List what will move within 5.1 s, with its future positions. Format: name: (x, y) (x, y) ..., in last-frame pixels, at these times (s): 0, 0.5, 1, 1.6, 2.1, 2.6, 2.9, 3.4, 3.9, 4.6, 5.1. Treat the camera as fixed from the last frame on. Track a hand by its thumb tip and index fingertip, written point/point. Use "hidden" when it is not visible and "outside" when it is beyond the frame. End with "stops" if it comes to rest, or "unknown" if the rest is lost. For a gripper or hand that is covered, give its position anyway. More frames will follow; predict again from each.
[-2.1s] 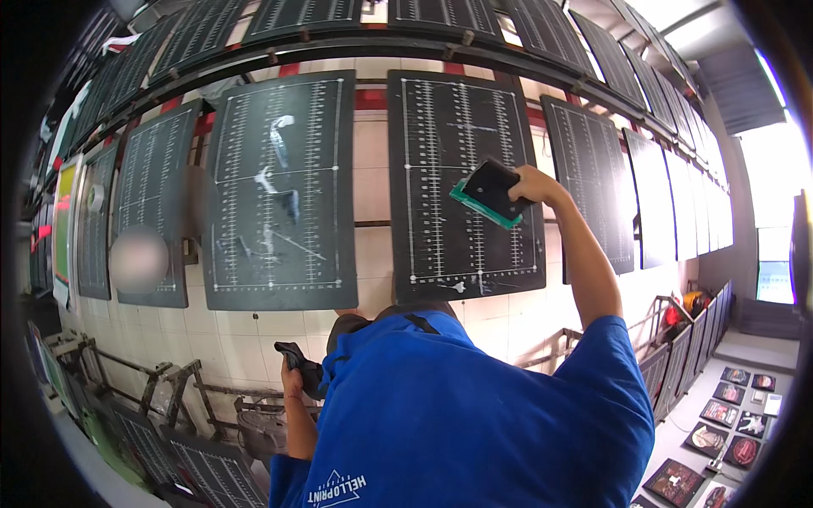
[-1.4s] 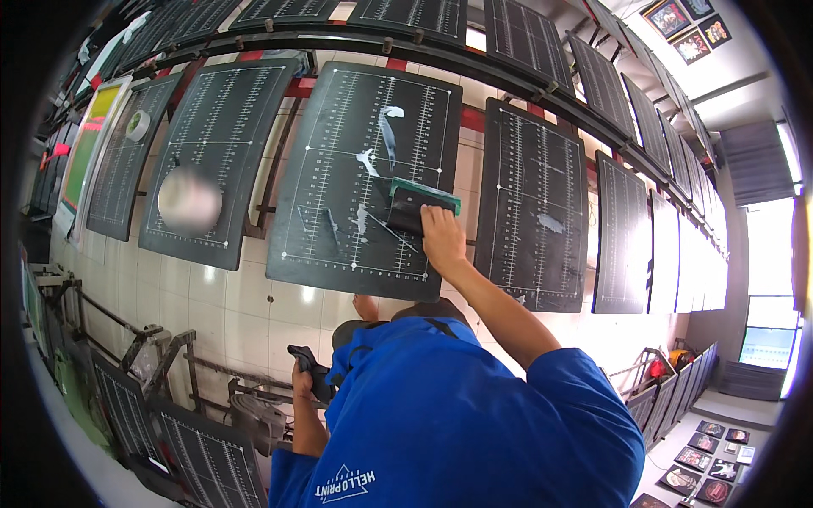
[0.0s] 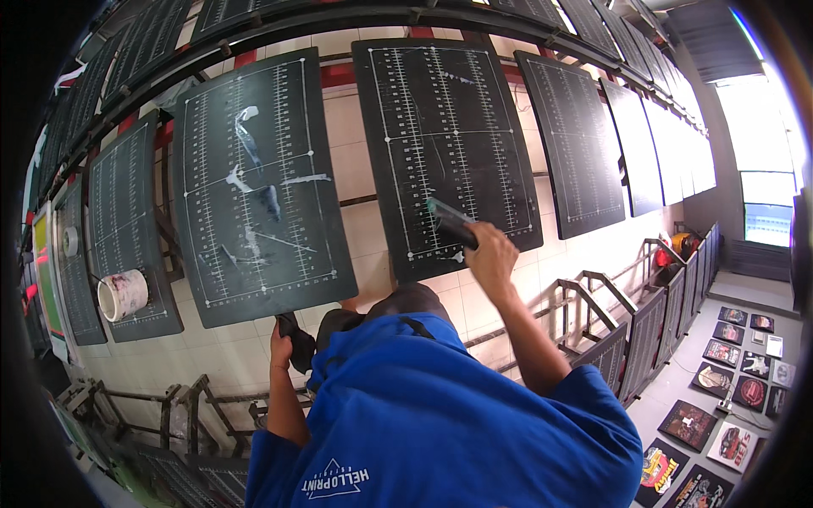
black squeegee with green blade: (451, 222) (311, 186) (228, 207) (504, 96) (367, 83) (426, 39) (396, 143) (435, 78) (446, 86) (508, 191) (417, 48)
dark gray cloth: (297, 340) (289, 373) (306, 378) (297, 369) (348, 416) (357, 400) (353, 398) (345, 380) (360, 383) (356, 394) (345, 408)
left hand: (286, 337)/(282, 315) (280, 376)/(271, 359) (299, 382)/(291, 373) (300, 364)/(277, 367) (351, 420)/(341, 417) (361, 413)/(356, 417) (350, 406)/(342, 409) (331, 391)/(335, 382) (348, 390)/(353, 378) (350, 397)/(358, 387) (341, 409)/(347, 401)
right hand: (472, 246)/(470, 226) (330, 197)/(330, 192) (249, 212)/(243, 196) (509, 104)/(514, 98) (392, 97)/(393, 92) (437, 55)/(441, 50) (428, 155)/(413, 138) (461, 95)/(451, 83) (477, 94)/(464, 81) (535, 204)/(520, 183) (437, 60)/(438, 62)

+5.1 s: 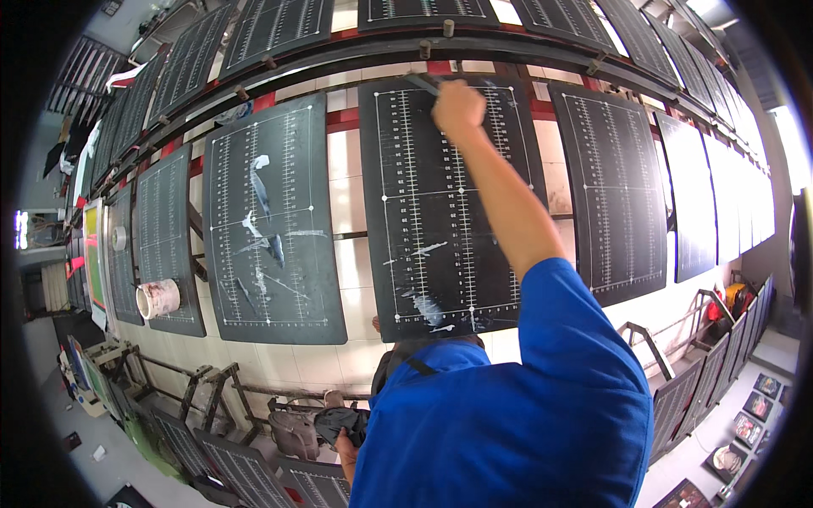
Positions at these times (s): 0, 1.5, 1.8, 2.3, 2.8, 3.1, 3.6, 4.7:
black squeegee with green blade: (424, 84) (518, 305) (535, 281) (431, 309) (424, 225) (407, 316) (457, 356) (328, 352)
dark gray cloth: (340, 424) (298, 351) (274, 351) (284, 351) (277, 358) (292, 370) (300, 368) (287, 367)
left hand: (337, 424)/(345, 419) (300, 355)/(302, 348) (280, 357)/(283, 350) (290, 357)/(294, 350) (280, 361)/(284, 357) (298, 376)/(301, 374) (306, 372)/(310, 369) (287, 372)/(286, 364)
right hand: (446, 97)/(450, 99) (527, 333)/(530, 312) (545, 311)/(550, 293) (436, 339)/(445, 326) (446, 251)/(441, 233) (432, 334)/(422, 315) (473, 376)/(476, 361) (357, 367)/(337, 348)

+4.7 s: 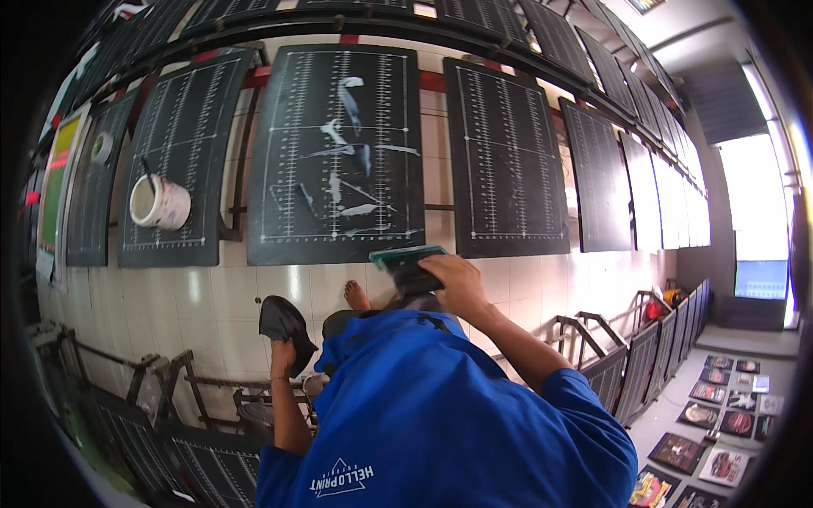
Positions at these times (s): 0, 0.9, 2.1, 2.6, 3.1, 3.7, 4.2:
black squeegee with green blade: (409, 269) (575, 203) (574, 202) (599, 224) (596, 235) (607, 248) (624, 284)
dark gray cloth: (287, 330) (399, 343) (402, 356) (398, 308) (407, 259) (495, 273) (553, 270)
left hand: (289, 336)/(285, 326) (395, 340)/(359, 332) (411, 371)/(390, 364) (402, 312)/(383, 301) (426, 250)/(416, 240) (510, 272)/(506, 266) (566, 264)/(563, 265)
right hand: (440, 283)/(425, 261) (580, 225)/(579, 208) (582, 221)/(579, 208) (605, 241)/(601, 226) (601, 254)/(598, 239) (611, 265)/(609, 251) (625, 297)/(625, 288)

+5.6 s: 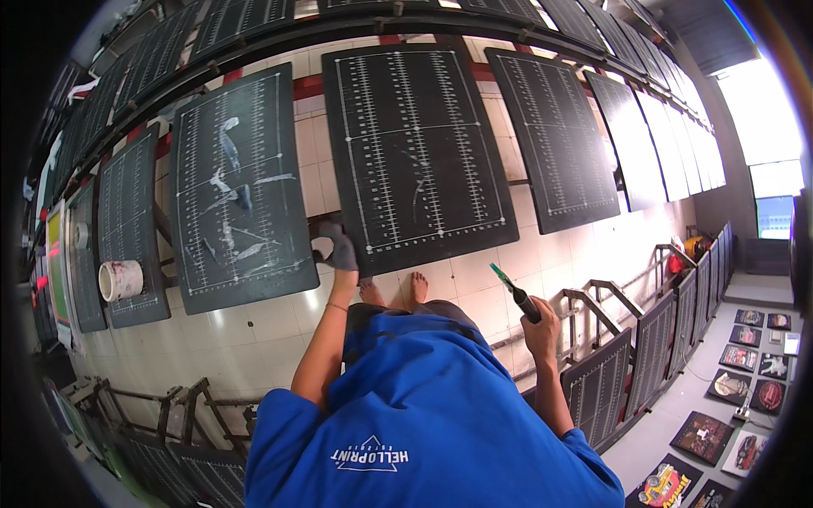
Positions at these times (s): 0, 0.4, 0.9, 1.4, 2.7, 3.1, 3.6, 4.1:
black squeegee with green blade: (517, 293) (524, 286) (445, 154) (448, 229) (409, 246) (562, 169) (588, 164) (591, 168)
dark gray cloth: (337, 245) (329, 174) (320, 208) (396, 358) (456, 318) (491, 257) (497, 228) (489, 249)
left hand: (346, 239)/(347, 228) (345, 162)/(344, 160) (341, 220)/(339, 212) (413, 347)/(404, 345) (451, 326)/(438, 310) (469, 256)/(472, 238) (480, 231)/(479, 219) (471, 258)/(474, 241)
right hand: (529, 316)/(530, 297) (535, 312)/(538, 293) (473, 173)/(466, 152) (463, 232)/(450, 225) (430, 223)/(412, 233) (579, 170)/(569, 161) (606, 173)/(597, 160) (608, 176)/(600, 163)

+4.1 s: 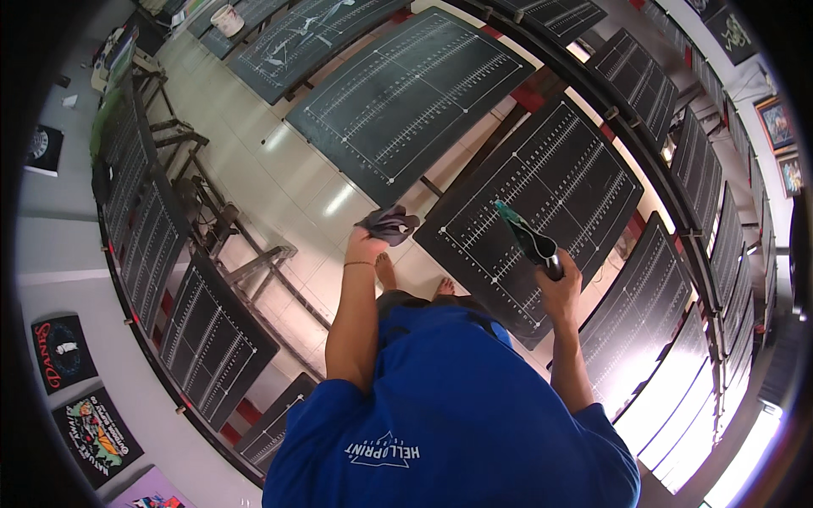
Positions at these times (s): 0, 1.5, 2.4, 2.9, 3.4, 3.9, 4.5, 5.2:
black squeegee with green blade: (531, 240) (295, 71) outside (337, 15) (318, 4) (254, 56) (314, 2) outside
dark gray cloth: (389, 225) (241, 209) (201, 151) (208, 111) (204, 136) (230, 119) (210, 123) (213, 118)
left hand: (368, 212)/(383, 203) (230, 196)/(239, 193) (199, 142)/(205, 145) (207, 112)/(211, 116) (204, 126)/(206, 132) (222, 116)/(224, 122) (207, 121)/(206, 126) (204, 119)/(203, 125)
right hand: (542, 271)/(548, 249) (300, 84)/(308, 76) (340, 5)/outside (330, 25)/(337, 22) (314, 14)/(321, 7) (250, 68)/(258, 50) (311, 13)/(316, 1) outside

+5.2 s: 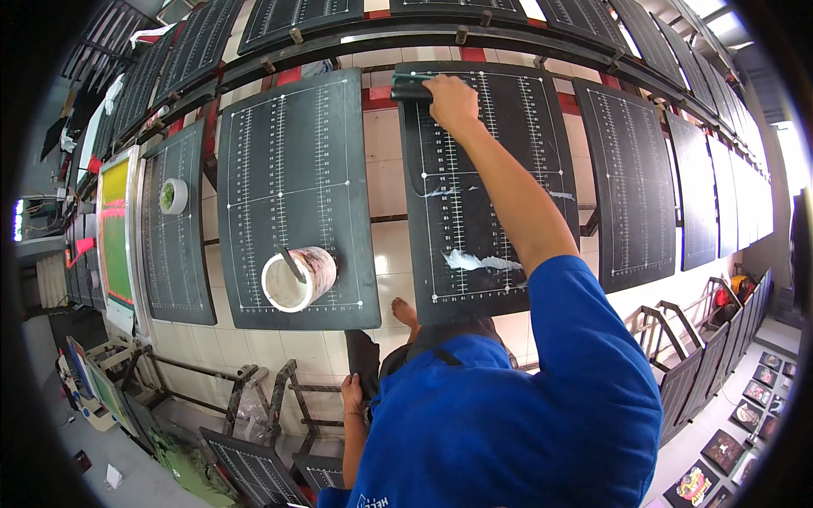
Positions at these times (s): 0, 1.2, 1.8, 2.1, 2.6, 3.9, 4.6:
black squeegee with green blade: (413, 86) (487, 231) (489, 226) (490, 100) (447, 121) (528, 248) (514, 174)
dark gray cloth: (362, 359) (347, 372) (357, 355) (364, 373) (374, 351) (358, 353) (369, 340)
left hand: (356, 372)/(361, 376) (345, 375)/(347, 378) (363, 380)/(358, 377) (361, 389)/(356, 384) (373, 371)/(371, 366) (356, 367)/(356, 363) (365, 360)/(365, 355)
right hand: (439, 100)/(429, 88) (506, 252)/(498, 228) (507, 243)/(498, 215) (514, 121)/(507, 104) (474, 129)/(458, 116) (544, 273)/(542, 243) (534, 193)/(524, 169)

